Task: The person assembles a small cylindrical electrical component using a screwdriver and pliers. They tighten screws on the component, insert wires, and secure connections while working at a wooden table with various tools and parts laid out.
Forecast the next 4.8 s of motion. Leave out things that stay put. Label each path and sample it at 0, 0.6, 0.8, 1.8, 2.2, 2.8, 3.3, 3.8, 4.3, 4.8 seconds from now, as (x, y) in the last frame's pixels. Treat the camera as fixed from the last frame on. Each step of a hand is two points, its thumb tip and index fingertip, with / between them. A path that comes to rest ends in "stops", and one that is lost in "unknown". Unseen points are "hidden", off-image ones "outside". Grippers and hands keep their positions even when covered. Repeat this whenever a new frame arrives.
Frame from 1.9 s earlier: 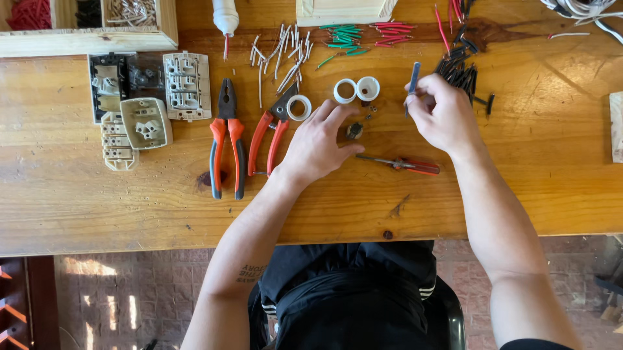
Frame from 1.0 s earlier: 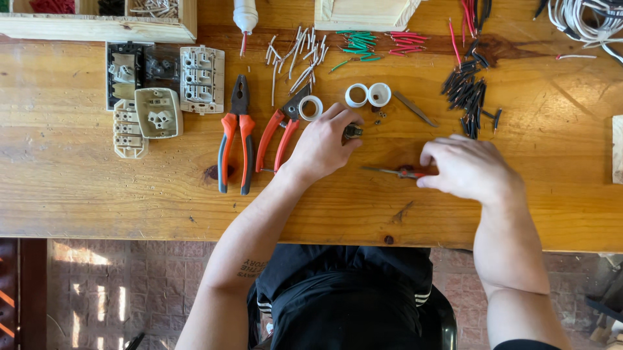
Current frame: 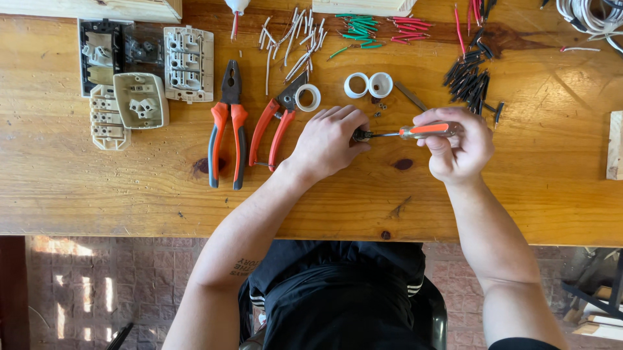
orange-handled screwdriver: (415, 132) (412, 134) (411, 133) (398, 128) (391, 126) (394, 129) (383, 133) (384, 129) (386, 136) (385, 134)
right hand: (431, 136)/(439, 112) (427, 141)/(439, 117) (426, 140)/(439, 116) (388, 152)/(368, 130) (417, 131)/(392, 127) (406, 158)/(395, 141) (404, 157)/(388, 141) (398, 158)/(379, 133) (399, 157)/(384, 136) (402, 131)/(388, 126)

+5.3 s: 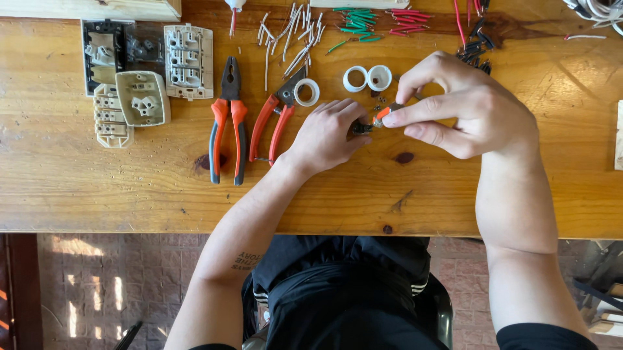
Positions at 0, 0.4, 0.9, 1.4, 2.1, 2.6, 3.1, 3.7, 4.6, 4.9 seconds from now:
orange-handled screwdriver: (380, 120) (384, 123) (383, 121) (382, 119) (396, 120) (396, 116) (390, 122) stops
right hand: (408, 129)/(389, 120) (386, 132)/(408, 117) (402, 118)/(401, 102) (400, 118)/(391, 110) (404, 126)/(405, 114) (401, 118)/(395, 103) (399, 136)/(397, 122) (402, 125)/(389, 120) (415, 116)/(392, 120) (411, 120)/(389, 124)

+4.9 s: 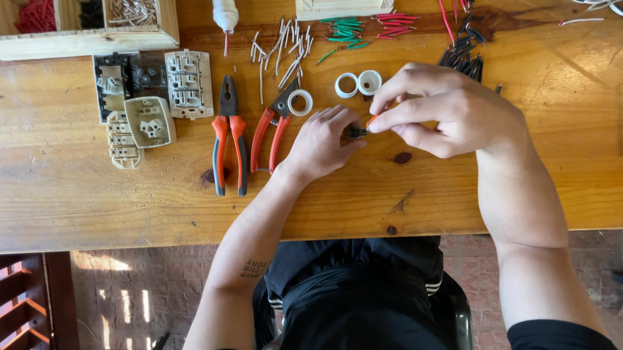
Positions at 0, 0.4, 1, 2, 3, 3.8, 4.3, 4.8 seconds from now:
orange-handled screwdriver: (371, 124) (373, 123) (371, 130) hidden hidden (401, 105) (389, 104) (389, 104)
right hand: (393, 122)/(372, 128) (381, 130)/(372, 111) (385, 147)/(374, 134) (388, 133)/(372, 130) (389, 140)/(371, 126) (380, 86)/(388, 63) (418, 94)/(427, 95) (381, 88)/(378, 79)

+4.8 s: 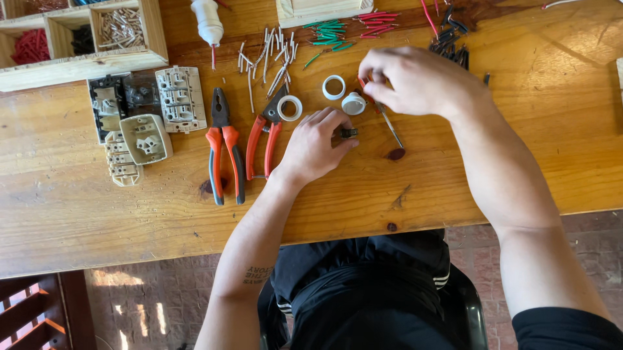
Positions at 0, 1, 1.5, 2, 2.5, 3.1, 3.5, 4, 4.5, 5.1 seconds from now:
metal tweezers: (392, 88) (392, 101) (381, 124) (381, 127) (376, 130) (380, 126) (374, 128) (367, 126) (369, 125) (375, 122)
left hand: (355, 144)/(346, 129) (352, 146)/(348, 127) (349, 144)/(349, 120) (348, 144)/(350, 121) (349, 144)/(352, 119) (350, 144)/(351, 121) (351, 144)/(351, 121) (351, 144)/(353, 118) (351, 144)/(352, 111) (351, 145)/(352, 109)
right hand: (368, 87)/(364, 79) (381, 104)/(370, 109) (369, 132)/(368, 128) (368, 134)/(364, 131) (365, 135)/(363, 133) (365, 132)/(363, 130) (364, 133)/(359, 130) (360, 129)/(357, 129) (359, 131)/(357, 130) (364, 127)/(360, 126)

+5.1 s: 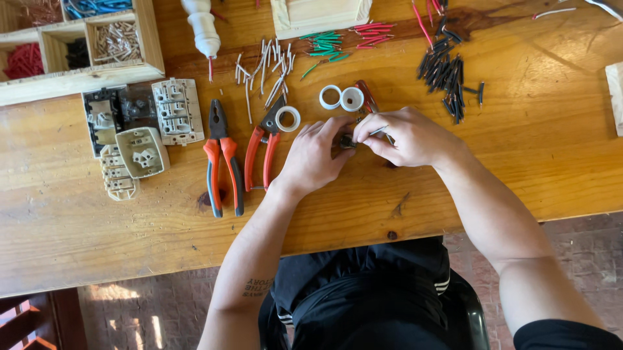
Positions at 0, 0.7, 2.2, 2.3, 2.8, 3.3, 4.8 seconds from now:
metal tweezers: (374, 132) (370, 136) (373, 134) (373, 135) (373, 134) (381, 109) (371, 129)
small dark cylindrical socket core: (346, 141) (345, 140) (345, 140) (345, 141) (345, 140) (348, 143) (330, 124)
left hand: (350, 154)/(351, 119) (350, 154)/(350, 119) (349, 154)/(350, 121) (350, 155)/(350, 121) (350, 153)/(350, 120) (351, 156)/(351, 122) (334, 134)/(333, 116)
right hand: (363, 137)/(359, 136) (360, 142)/(358, 142) (360, 142)/(359, 140) (360, 143)/(357, 141) (357, 139)/(357, 141) (368, 115)/(369, 111) (358, 136)/(356, 134)

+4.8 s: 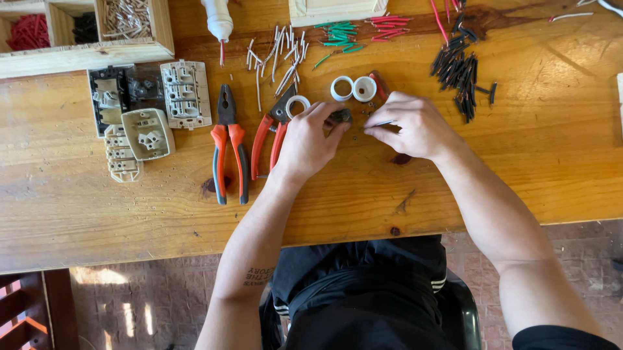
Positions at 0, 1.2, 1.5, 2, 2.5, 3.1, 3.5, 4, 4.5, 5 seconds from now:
metal tweezers: (382, 123) (390, 123) (382, 130) (384, 124) (391, 114) (393, 110) (417, 87) (416, 82) stops
small dark cylindrical socket core: (341, 116) (341, 118) (341, 117) (341, 117) (342, 121) (343, 119) (347, 117) (353, 116) (356, 120) (358, 123)
left hand: (343, 127)/(343, 108) (345, 128)/(343, 109) (344, 128)/(344, 109) (343, 128)/(344, 110) (345, 131)/(346, 112) (341, 123)/(345, 114) (345, 119)/(348, 110) stops
right hand: (368, 130)/(367, 127) (370, 130)/(368, 128) (364, 138)/(366, 135) (366, 132)/(365, 129) (378, 119)/(377, 118) (378, 118)/(374, 116) (401, 98)/(418, 68) (352, 129)/(357, 105) (351, 131)/(360, 112) (351, 136)/(359, 111)

